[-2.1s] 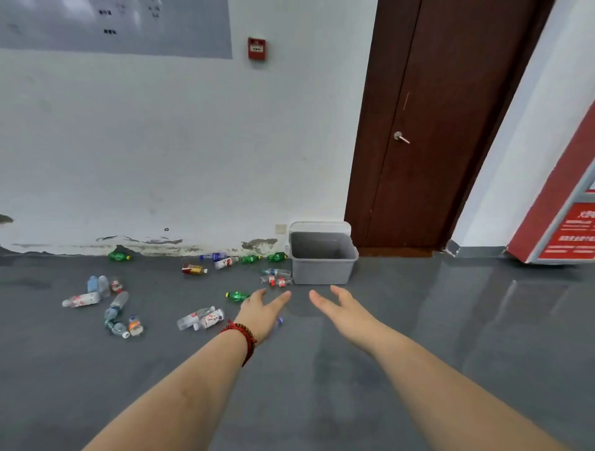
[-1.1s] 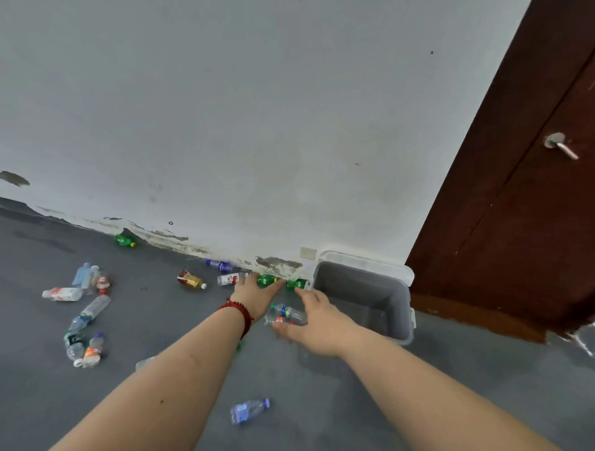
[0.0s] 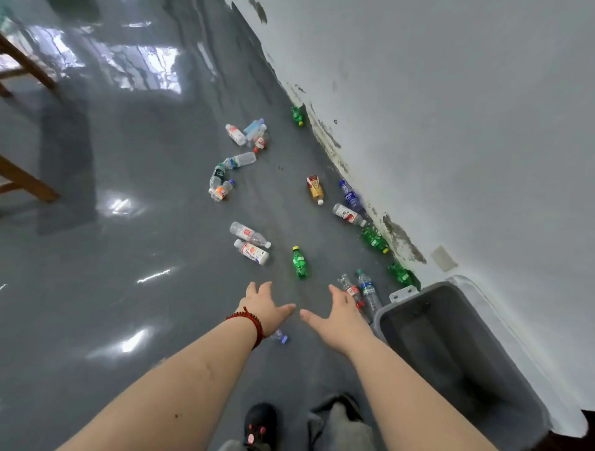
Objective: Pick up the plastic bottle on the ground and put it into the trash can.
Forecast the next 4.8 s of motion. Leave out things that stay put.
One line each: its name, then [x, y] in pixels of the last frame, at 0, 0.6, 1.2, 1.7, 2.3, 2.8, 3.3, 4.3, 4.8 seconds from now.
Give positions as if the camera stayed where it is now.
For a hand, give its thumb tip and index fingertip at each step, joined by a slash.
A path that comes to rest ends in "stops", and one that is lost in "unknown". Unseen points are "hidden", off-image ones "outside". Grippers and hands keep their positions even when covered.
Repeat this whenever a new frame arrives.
clear bottle with lilac cap and colorful blue label: [279, 336] [279, 336] [279, 336] [279, 336] [292, 290] [318, 299] [310, 298] [316, 274] [313, 290]
green soda bottle with yellow cap: [299, 262] [299, 262] [299, 262] [299, 262] [299, 262] [299, 262] [299, 262] [299, 260] [300, 274]
clear cola bottle with red cap and label: [359, 305] [359, 305] [359, 305] [359, 305] [353, 305] [349, 304] [345, 321] [342, 314] [341, 313]
left hand: [293, 302]/[267, 278] [309, 285]/[284, 276] [286, 308]/[266, 302] [279, 316]/[258, 311] [299, 290]/[283, 270] [321, 300]/[310, 277] [313, 300]/[294, 282] [323, 277]/[309, 267] [319, 295]/[307, 287]
right hand: [301, 309]/[330, 281] [316, 281]/[333, 252] [292, 301]/[303, 275] [284, 298]/[290, 272] [299, 288]/[304, 264] [345, 305]/[355, 286] [338, 310]/[353, 305] [336, 299]/[342, 299] [332, 298]/[338, 298]

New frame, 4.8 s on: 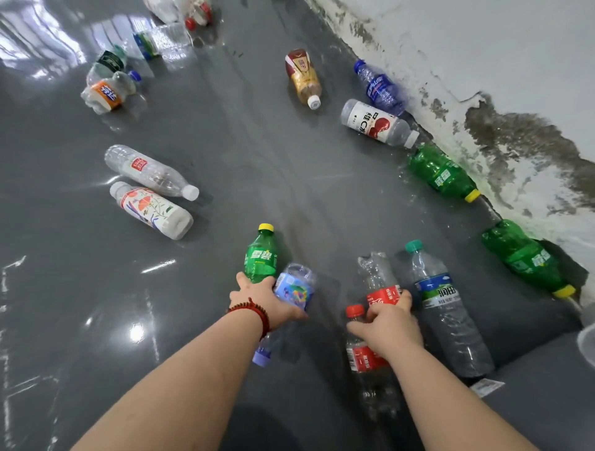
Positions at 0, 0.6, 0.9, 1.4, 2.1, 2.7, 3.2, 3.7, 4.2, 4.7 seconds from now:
clear bottle with lilac cap and colorful blue label: [286, 302] outside hidden outside hidden hidden hidden hidden hidden hidden
green soda bottle with yellow cap: [261, 259] outside outside outside outside stops
clear cola bottle with red cap and label: [369, 361] outside hidden outside outside hidden hidden hidden hidden hidden
clear cola bottle with red cap and label: [381, 289] hidden hidden outside hidden hidden hidden hidden hidden hidden
white bottle with orange and blue patterned label: [152, 210] [152, 210] [152, 210] [152, 210] [152, 210] [152, 210] [152, 210] [156, 191] [157, 149] [151, 136]
left hand: [307, 316]/[279, 292] outside unknown
right hand: [345, 322]/[360, 319] outside unknown

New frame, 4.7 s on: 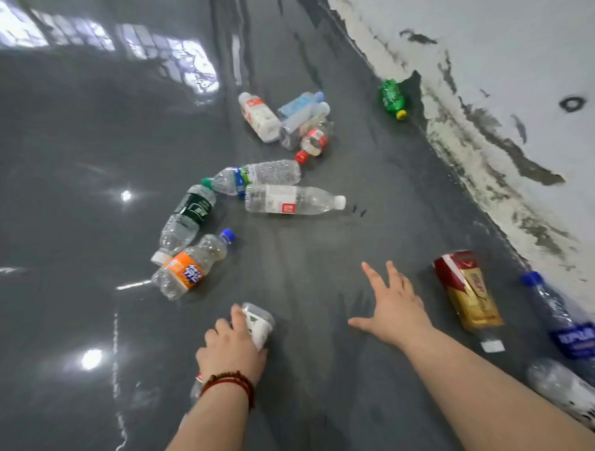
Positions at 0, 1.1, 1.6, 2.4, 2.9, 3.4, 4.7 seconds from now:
white bottle with orange and blue patterned label: [237, 346] [399, 385] outside hidden hidden hidden hidden
gold and dark red tea bottle: [470, 298] [504, 416] outside hidden hidden hidden hidden
left hand: [267, 343]/[232, 300] [429, 410]/[416, 350] outside unknown
right hand: [346, 316]/[364, 255] outside/[545, 430] outside unknown

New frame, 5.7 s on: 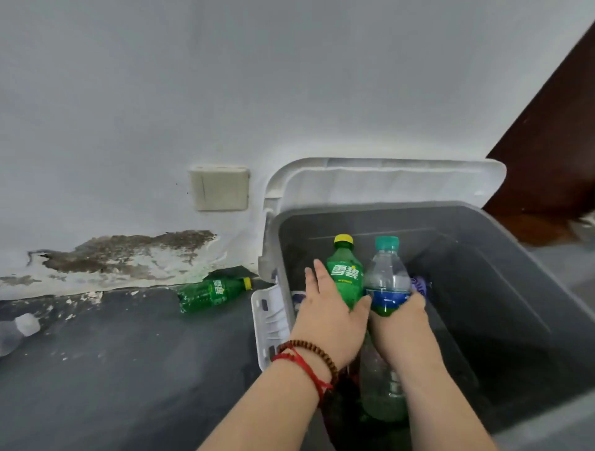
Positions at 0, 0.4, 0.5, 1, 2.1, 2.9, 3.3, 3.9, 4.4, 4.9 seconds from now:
green soda bottle with yellow cap: [344, 279] [331, 327] [331, 327] hidden hidden hidden hidden hidden hidden hidden
clear water bottle with teal cap and blue-green label: [387, 321] [367, 304] [362, 300] [344, 285] [344, 285] [344, 285] [344, 285] [344, 285] hidden hidden
green soda bottle with yellow cap: [214, 293] [214, 293] [214, 293] [204, 294] [70, 429] [104, 446] [151, 188] [377, 353] hidden hidden
bottle with white label showing red fruit: [14, 333] [14, 333] [14, 333] [14, 333] outside outside [166, 281] hidden hidden hidden
left hand: [367, 293]/[319, 259] [316, 263]/[295, 226] [242, 235]/[217, 205] [119, 359]/[74, 340] outside outside [183, 250]/[168, 246] [360, 332]/[347, 290] [62, 308]/outside outside
right hand: [361, 303]/[404, 289] [325, 263]/[367, 224] [256, 230]/[289, 178] [195, 321]/[180, 280] outside/[76, 396] outside/[84, 415] [121, 189]/[132, 137] [347, 311]/[352, 303] [76, 258]/[88, 215] outside

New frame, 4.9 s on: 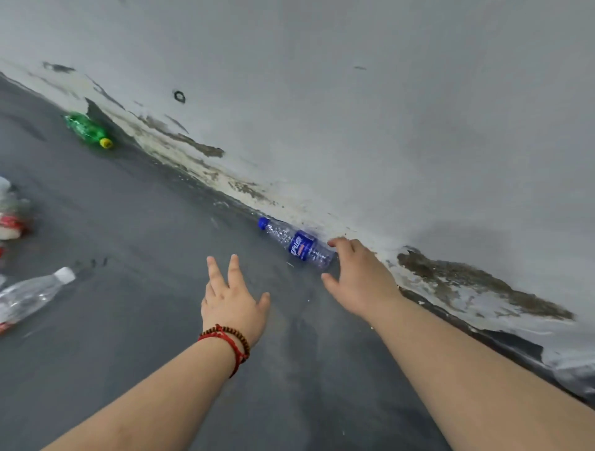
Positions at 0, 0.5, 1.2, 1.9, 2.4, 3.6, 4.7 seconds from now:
blue water bottle with dark blue cap and label: [299, 244] [291, 240] [191, 328] [175, 328] [64, 358] [196, 279] hidden
clear bottle with orange label and blue cap: hidden hidden outside outside outside [111, 313] outside
clear bottle with dark green label and white cap: hidden hidden outside outside outside [111, 263] outside
clear bottle with white cap and white-red label: [28, 298] [28, 298] [28, 298] [28, 298] [28, 298] [195, 232] hidden
left hand: [266, 285]/[229, 249] [249, 297]/[216, 270] [119, 372]/[56, 352] outside outside [117, 332]/[122, 288] outside
right hand: [322, 267]/[330, 236] [296, 269]/[303, 232] [190, 360]/[187, 308] [169, 362]/[160, 307] [72, 345]/[30, 329] [181, 292]/[208, 265] unknown

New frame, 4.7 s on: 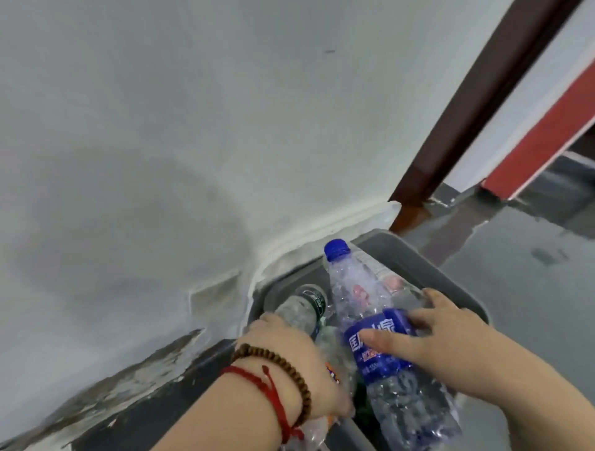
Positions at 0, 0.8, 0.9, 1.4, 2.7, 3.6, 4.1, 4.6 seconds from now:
blue water bottle with dark blue cap and label: [379, 342] [345, 362] [345, 362] hidden hidden hidden hidden hidden
clear bottle with dark green label and white cap: [299, 314] [319, 318] [319, 318] hidden hidden hidden hidden hidden
clear bottle with white cap and white-red label: [395, 286] [357, 318] [357, 318] hidden hidden hidden hidden hidden
left hand: [334, 355]/[306, 321] [320, 323]/[305, 299] [288, 328]/[274, 300] unknown
right hand: [367, 325]/[381, 318] [355, 310]/[364, 321] [314, 306]/[324, 301] unknown

